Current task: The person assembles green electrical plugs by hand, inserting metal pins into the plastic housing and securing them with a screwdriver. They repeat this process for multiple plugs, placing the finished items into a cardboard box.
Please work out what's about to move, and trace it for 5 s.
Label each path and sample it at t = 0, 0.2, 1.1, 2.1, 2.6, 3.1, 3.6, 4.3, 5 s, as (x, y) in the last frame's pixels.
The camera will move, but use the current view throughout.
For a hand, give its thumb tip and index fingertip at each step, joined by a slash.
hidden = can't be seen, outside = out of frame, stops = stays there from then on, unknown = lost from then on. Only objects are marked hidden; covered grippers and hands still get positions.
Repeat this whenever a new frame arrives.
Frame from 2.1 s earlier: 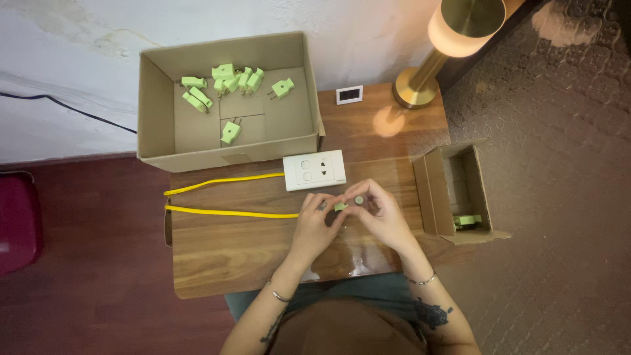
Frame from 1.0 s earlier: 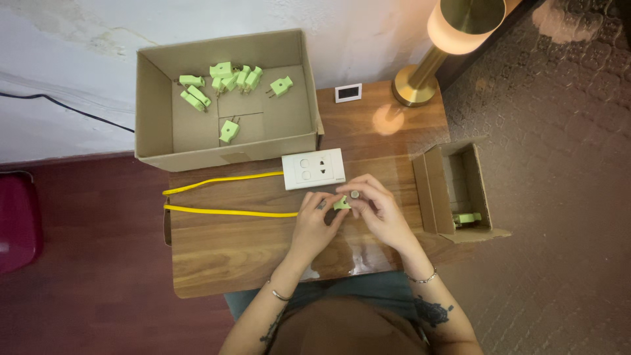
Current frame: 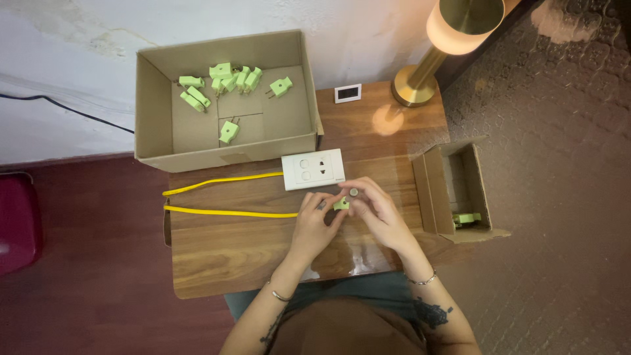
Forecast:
clear-handled tester screwdriver: (352, 194) (354, 199) (377, 183) (368, 170) stops
green plug cover half: (341, 203) (340, 205) (344, 202) (345, 202) (346, 206) (344, 211) (345, 211) (345, 212) (354, 191)
left hand: (344, 210)/(339, 197) (343, 211)/(340, 199) (344, 211)/(340, 196) (340, 211)/(338, 195) (342, 217)/(341, 200) (339, 222)/(340, 206) (325, 217)/(326, 212) stops
right hand: (350, 199)/(338, 183) (344, 204)/(343, 190) (376, 181)/(384, 174) (360, 195)/(360, 190) (360, 193)/(357, 189) (346, 216)/(346, 203) (343, 217)/(344, 203) (345, 221)/(344, 205) (355, 197)/(354, 182)

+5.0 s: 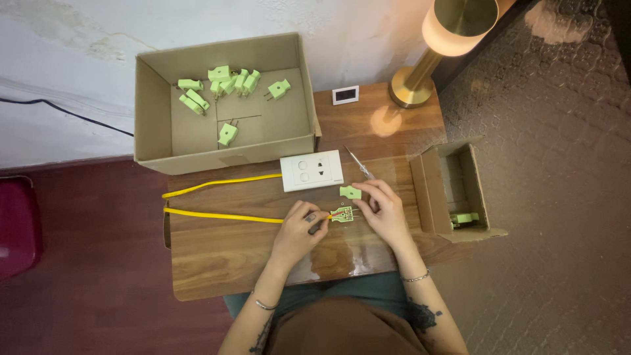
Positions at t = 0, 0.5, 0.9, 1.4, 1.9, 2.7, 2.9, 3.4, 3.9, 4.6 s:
metal plug pin: (353, 216) (353, 216) (353, 216) (353, 216) (353, 216) (353, 216) (353, 216) (353, 216) (352, 215) (355, 203)
right hand: (352, 198)/(351, 183) (356, 199)/(348, 192) (354, 198)/(348, 192) (356, 197)/(348, 193) (356, 207)/(353, 206) (355, 209)/(355, 209) (360, 204)/(359, 204) (362, 203)/(360, 200) (354, 221)/(355, 215) (360, 208)/(359, 207)

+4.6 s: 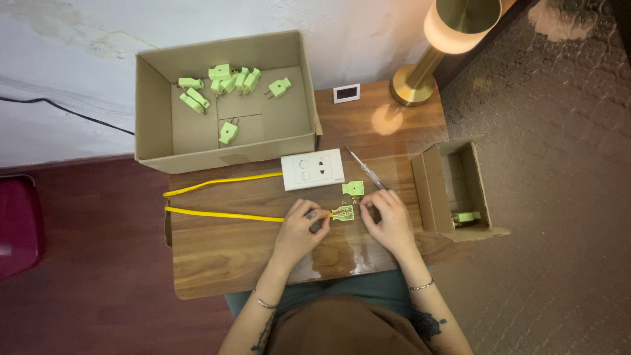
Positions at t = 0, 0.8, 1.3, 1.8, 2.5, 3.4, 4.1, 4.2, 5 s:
left hand: (324, 218)/(327, 214) (323, 219)/(326, 214) (312, 206)/(313, 205) (314, 192)/(314, 190) (329, 209)/(328, 201) (340, 220)/(339, 208) stops
right hand: (361, 207)/(360, 206) (348, 220)/(349, 205) (347, 219)/(349, 206) (347, 219)/(348, 205) (347, 219)/(348, 205) (359, 208)/(360, 206) (354, 215)/(353, 213) stops

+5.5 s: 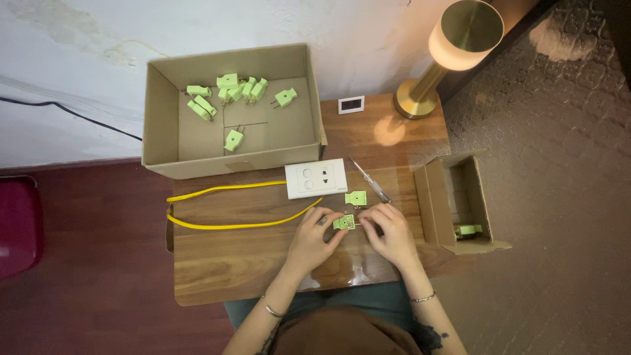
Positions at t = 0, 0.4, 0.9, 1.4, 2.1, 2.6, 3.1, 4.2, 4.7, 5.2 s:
green plug cover half: (356, 198) (356, 198) (356, 198) (356, 198) (355, 198) (360, 205) (363, 204) (361, 205) (349, 222) (349, 223)
metal plug pin: (359, 207) (360, 208) (356, 215) (355, 218) (356, 220) (357, 220) (357, 220) (357, 219) hidden hidden
right hand: (358, 220)/(356, 218) (369, 210)/(366, 207) (360, 216)/(359, 215) (358, 220)/(356, 219) (371, 213)/(353, 200) (365, 209)/(357, 203) (366, 211)/(365, 201) (360, 212)/(362, 196) (350, 229)/(349, 214) (349, 230)/(348, 215)

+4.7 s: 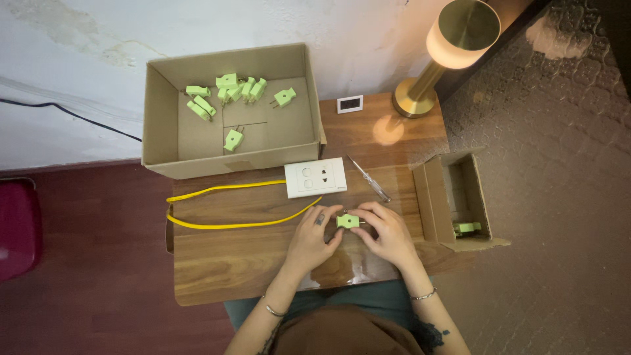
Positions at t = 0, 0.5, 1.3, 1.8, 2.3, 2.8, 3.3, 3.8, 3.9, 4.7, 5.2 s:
left hand: (337, 231)/(340, 208) (337, 230)/(340, 215) (340, 225)/(341, 220) (343, 232)/(344, 215) (328, 221)/(333, 215) (330, 216)/(330, 213) (331, 216)/(326, 213) (342, 227)/(339, 222) (342, 227)/(340, 221) (341, 232)/(343, 222) (338, 230)/(344, 221)

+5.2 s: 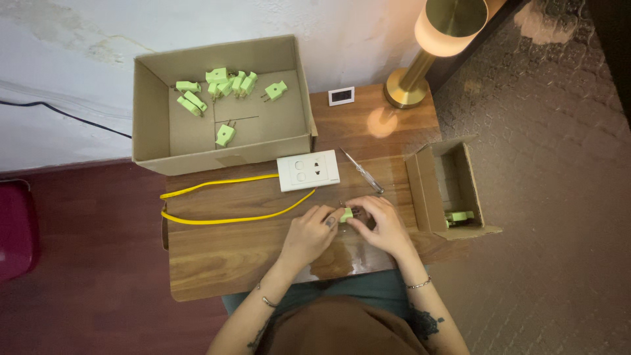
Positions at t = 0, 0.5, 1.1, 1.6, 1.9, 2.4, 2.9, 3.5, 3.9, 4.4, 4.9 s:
clear-handled tester screwdriver: (363, 172) (363, 172) (363, 172) (363, 172) (363, 172) (363, 172) (363, 172) (364, 175) (377, 199) (366, 212) (361, 213)
left hand: (333, 223)/(338, 214) (332, 208)/(331, 198) (331, 205)/(330, 196) (333, 206)/(330, 197) (332, 207)/(331, 196) (332, 209)/(333, 198) (332, 209)/(332, 199) (328, 205)/(328, 197) stops
right hand: (345, 220)/(345, 205) (352, 209)/(351, 197) (343, 205)/(343, 202) (343, 204)/(343, 203) (339, 204)/(341, 203) (337, 204)/(343, 202) (338, 202)/(343, 200) (368, 188)/(374, 183) (381, 206)/(382, 197) (372, 219)/(375, 212) (366, 218)/(369, 213)

